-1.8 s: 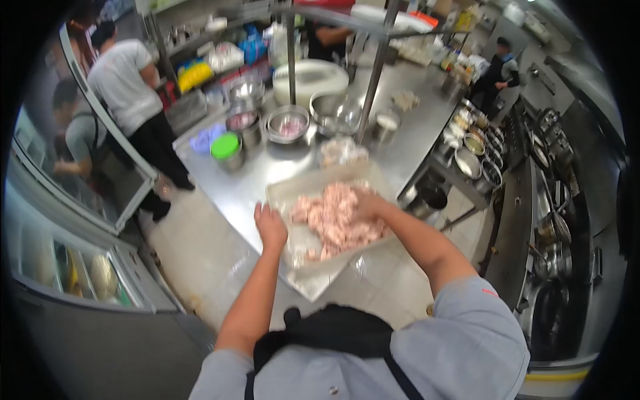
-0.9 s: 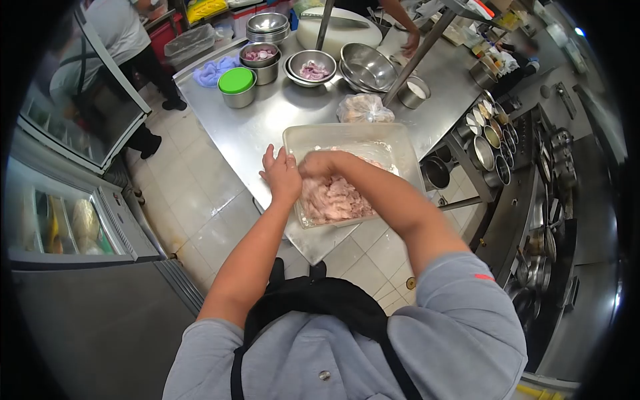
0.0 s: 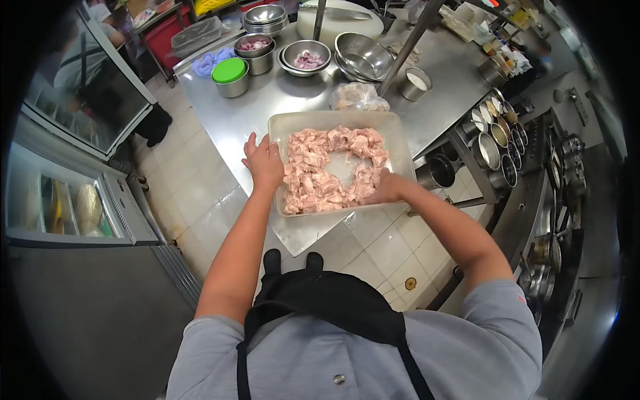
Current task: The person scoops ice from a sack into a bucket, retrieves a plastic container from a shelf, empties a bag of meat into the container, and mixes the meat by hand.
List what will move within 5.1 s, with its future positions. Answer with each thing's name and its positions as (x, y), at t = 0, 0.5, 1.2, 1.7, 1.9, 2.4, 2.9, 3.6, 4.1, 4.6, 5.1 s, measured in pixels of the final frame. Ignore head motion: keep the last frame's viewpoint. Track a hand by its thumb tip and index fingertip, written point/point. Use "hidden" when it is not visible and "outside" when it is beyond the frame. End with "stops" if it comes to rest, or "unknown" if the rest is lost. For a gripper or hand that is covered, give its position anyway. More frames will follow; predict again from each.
raw meat pieces: (328, 172) (317, 160) (319, 165) (324, 161) (324, 166) (329, 166) (322, 173) (314, 162) (326, 163) (335, 166) (335, 176)
right hand: (371, 199)/(375, 182) (299, 196)/(282, 178) (343, 155)/(356, 137) (351, 173)/(345, 169) (364, 152)/(360, 140) (367, 146)/(379, 141) (369, 192)/(357, 162) (307, 208)/(293, 204) (351, 161)/(345, 150) (305, 194)/(291, 172) (332, 154)/(333, 133)

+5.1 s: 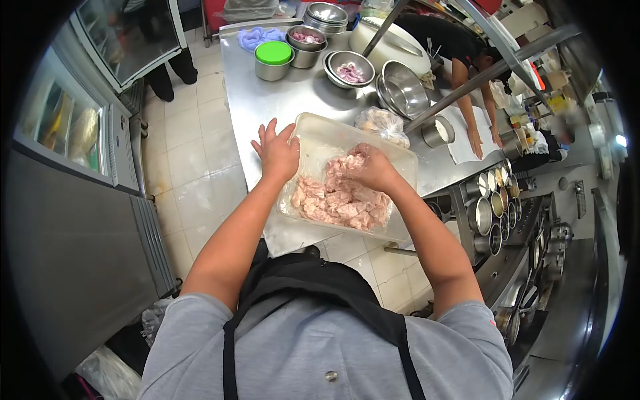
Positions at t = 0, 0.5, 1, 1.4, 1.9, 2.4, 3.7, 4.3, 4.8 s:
raw meat pieces: (341, 195) (339, 184) (340, 180) (341, 179) (339, 181) (340, 181) (333, 182) stops
right hand: (346, 173)/(353, 153) (332, 191)/(326, 181) (350, 204)/(331, 185) (362, 209)/(350, 197) (353, 185)/(352, 167) (352, 171)/(354, 149) (343, 164)/(351, 155) (368, 186)/(362, 169) (373, 195)/(378, 204)

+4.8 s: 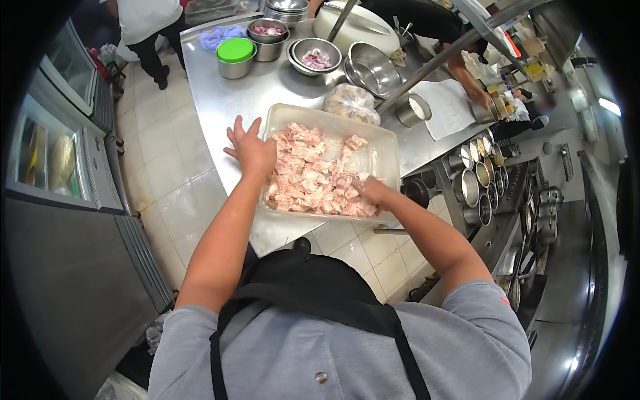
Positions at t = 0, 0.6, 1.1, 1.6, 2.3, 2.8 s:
raw meat pieces: (313, 176) (301, 169) (319, 168) (325, 169) (322, 174) (328, 175)
left hand: (269, 140)/(259, 120) (276, 138)/(270, 122) (277, 139)/(271, 121) (276, 142)/(269, 122) (278, 141)/(273, 118) (278, 143)/(275, 123)
right hand: (353, 180)/(359, 188) (288, 193)/(291, 176) (294, 199)/(288, 195) (308, 181)/(301, 177) (362, 172)/(368, 170) (367, 164)/(366, 157)

